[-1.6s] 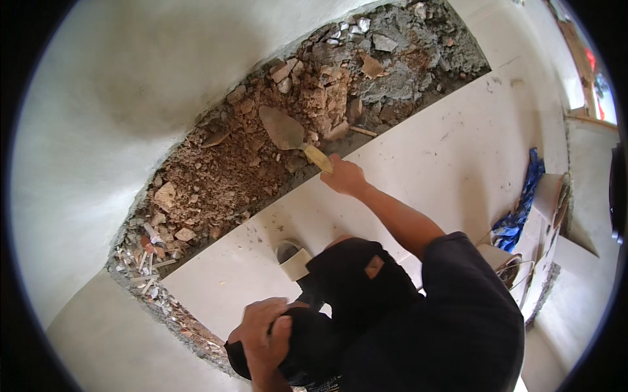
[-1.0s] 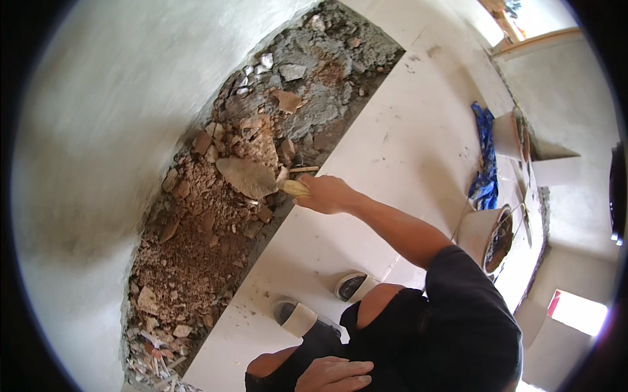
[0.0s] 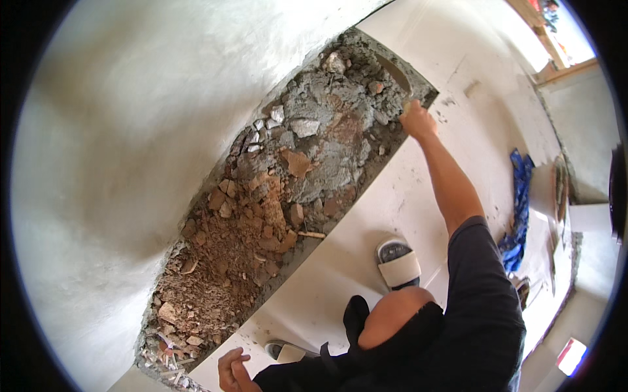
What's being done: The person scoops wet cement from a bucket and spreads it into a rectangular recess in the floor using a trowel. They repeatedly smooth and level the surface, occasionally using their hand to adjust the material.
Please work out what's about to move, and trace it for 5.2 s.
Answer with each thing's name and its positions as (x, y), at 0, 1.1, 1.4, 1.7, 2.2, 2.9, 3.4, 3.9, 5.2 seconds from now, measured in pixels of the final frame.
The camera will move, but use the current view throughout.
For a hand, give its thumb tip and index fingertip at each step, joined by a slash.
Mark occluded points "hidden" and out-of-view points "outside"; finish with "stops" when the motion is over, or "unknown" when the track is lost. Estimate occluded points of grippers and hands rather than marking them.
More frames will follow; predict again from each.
trowel with yellowish handle: (400, 80) (367, 119) (411, 118) (405, 121) (405, 118) (380, 125) (395, 102) (391, 122) (343, 170)
pale fist-sized stone: (335, 63) (335, 63) (335, 63) (327, 64) (328, 60) (247, 275) (266, 279) (266, 274) (162, 370)
left hand: (234, 360)/(236, 350) (288, 233)/(281, 235) (317, 102)/(306, 98) (327, 68)/(311, 61) (329, 69)/(310, 60) (241, 278)/(229, 279) (261, 282)/(248, 284) (259, 275)/(245, 276) (171, 365)/(176, 368)
right hand: (403, 114)/(414, 108) (397, 148)/(398, 140) (415, 155)/(420, 142) (412, 156)/(417, 142) (411, 153)/(417, 142) (391, 138)/(395, 132) (415, 124)/(416, 119) (416, 149)/(414, 145) (369, 197)/(373, 189)

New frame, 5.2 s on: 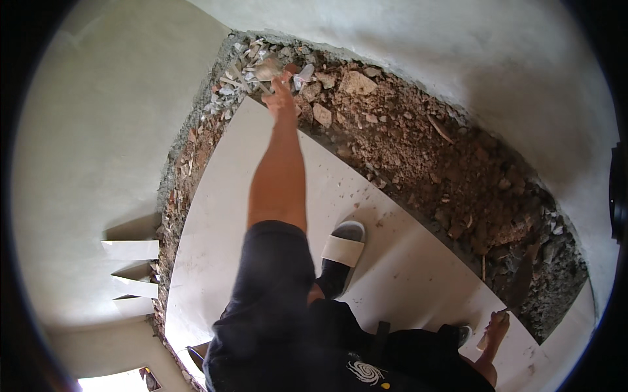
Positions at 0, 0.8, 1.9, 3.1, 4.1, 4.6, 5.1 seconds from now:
trowel with yellowish handle: (517, 289) (425, 188) (492, 159) (483, 260) outside outside outside
left hand: (278, 84)/(269, 90) (360, 113)/(358, 100) (392, 204)/(391, 185) (389, 205)/(388, 181) (250, 219)/(230, 188) unknown
right hand: (496, 312)/(499, 313) (418, 238)/(427, 227) (508, 202)/(510, 188) (461, 268)/(466, 277) outside outside outside

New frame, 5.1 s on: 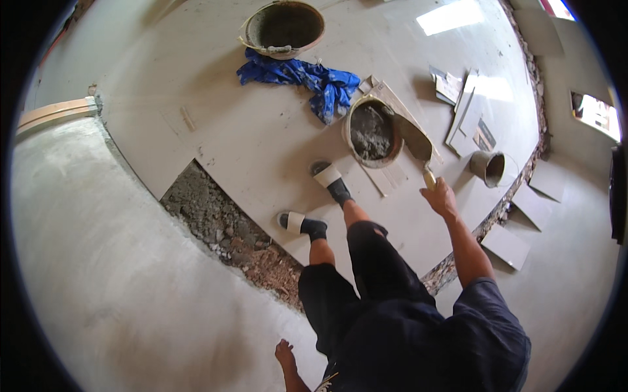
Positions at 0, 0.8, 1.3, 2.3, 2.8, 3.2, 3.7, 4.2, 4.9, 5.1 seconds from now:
trowel with yellowish handle: (419, 147) (401, 103) (295, 225) (218, 255) (197, 226) (199, 240) (233, 265) (229, 301) (171, 135) (230, 61)
cement-stained orange bucket: (373, 132) (368, 135) (308, 233) (258, 277) (247, 254) (239, 264) (267, 266) (273, 297) (249, 130) (285, 86)
left hand: (282, 340)/(285, 341) (351, 318)/(354, 316) (311, 252)/(315, 239) (255, 280)/(259, 280) (249, 271)/(247, 271) (246, 292)/(251, 291) (281, 289)/(283, 281) (300, 323)/(295, 315) (246, 177)/(260, 151) (272, 178)/(273, 161)
right hand: (424, 189)/(434, 186) (384, 127)/(392, 130) (351, 268)/(346, 261) (245, 255)/(241, 246) (224, 230)/(223, 221) (224, 241)/(223, 234) (254, 258)/(246, 252) (254, 284)/(243, 282) (234, 142)/(229, 129) (271, 83)/(277, 74)

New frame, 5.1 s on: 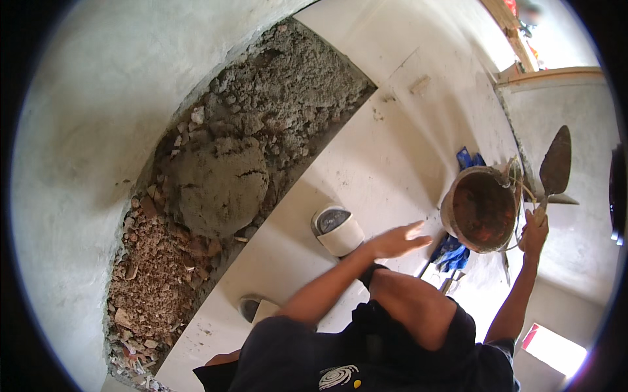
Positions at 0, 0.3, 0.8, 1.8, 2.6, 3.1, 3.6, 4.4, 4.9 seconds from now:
trowel with yellowish handle: (553, 174) (552, 174) (251, 205) (276, 81) (300, 56) (340, 74) (302, 92) (292, 135) (299, 159)
cement-stained orange bucket: (479, 209) (476, 219) (448, 218) stops
small cement-coated stone: hidden hidden hidden hidden (270, 99) (260, 120) (231, 127) (161, 301) (164, 277)
left hand: (427, 235)/(417, 221) (315, 253)/(305, 222) (253, 287)/(240, 270) (215, 287)/(205, 277) (224, 297)/(214, 290) (257, 130)/(255, 114) (232, 129)/(220, 115) (168, 309)/(156, 304) (168, 282)/(154, 275)
right hand: (529, 210)/(532, 212) (532, 213)/(541, 206) (299, 216)/(311, 201) (309, 95)/(331, 94) (328, 65)/(346, 74) (365, 101)/(377, 107) (336, 122)/(342, 117) (315, 159)/(317, 167) (329, 183)/(336, 172)

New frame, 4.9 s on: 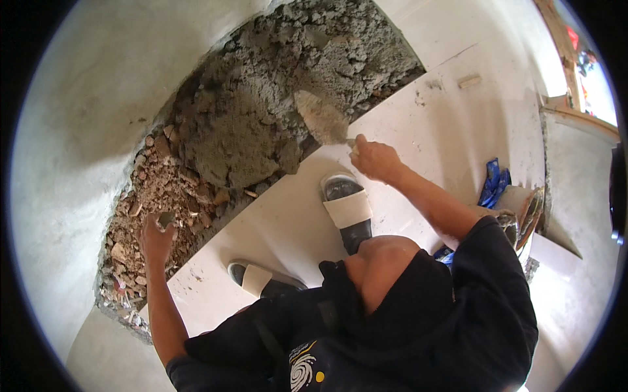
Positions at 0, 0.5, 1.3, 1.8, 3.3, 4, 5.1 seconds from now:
trowel with yellowish handle: (328, 123) (364, 74) (407, 77) (379, 32) (205, 110) (280, 57) (361, 35)
small cement-coated stone: (166, 220) (165, 222) (171, 222) (173, 231) (166, 251) (170, 247) (168, 246)
left hand: (168, 225)/(156, 216) (170, 230)/(159, 223) (174, 230)/(164, 222) (178, 239)/(165, 230) (174, 248)/(166, 254) (177, 246)/(170, 250) (192, 267)/(182, 268)
right hand: (354, 156)/(363, 146) (370, 96)/(367, 104) (428, 102)/(432, 94) (381, 57)/(387, 56) (240, 108)/(246, 87) (305, 72)/(322, 62) (375, 58)/(388, 58)

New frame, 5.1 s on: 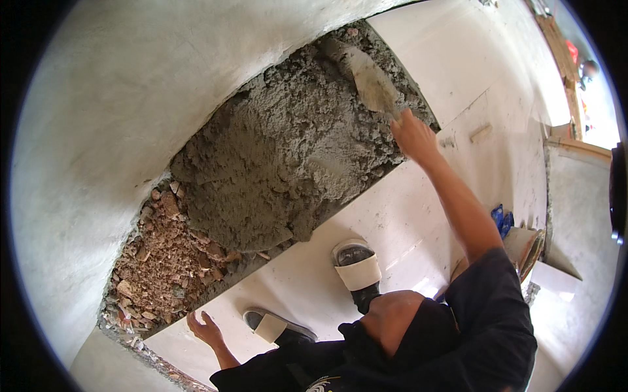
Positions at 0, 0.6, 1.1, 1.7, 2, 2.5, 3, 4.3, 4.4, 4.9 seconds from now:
trowel with yellowish handle: (378, 91) (375, 61) (342, 75) (406, 84) (345, 77) (306, 108) (235, 161) (300, 151) (303, 150) (312, 121)
left hand: (203, 312)/(193, 312) (210, 319)/(203, 320) (212, 315)/(205, 316) (215, 317)/(210, 319) (213, 316)/(209, 317) (203, 315)/(193, 315) (196, 312)/(190, 321) (211, 161)/(207, 151) (217, 147)/(214, 135) (220, 141)/(217, 127)
right hand: (392, 119)/(404, 117) (416, 80)/(418, 67) (352, 105)/(358, 102) (425, 103)/(428, 113) (364, 89)/(369, 97) (340, 143)/(355, 133) (261, 196)/(268, 181) (321, 201)/(331, 182) (321, 202)/(333, 184) (290, 182)/(303, 169)

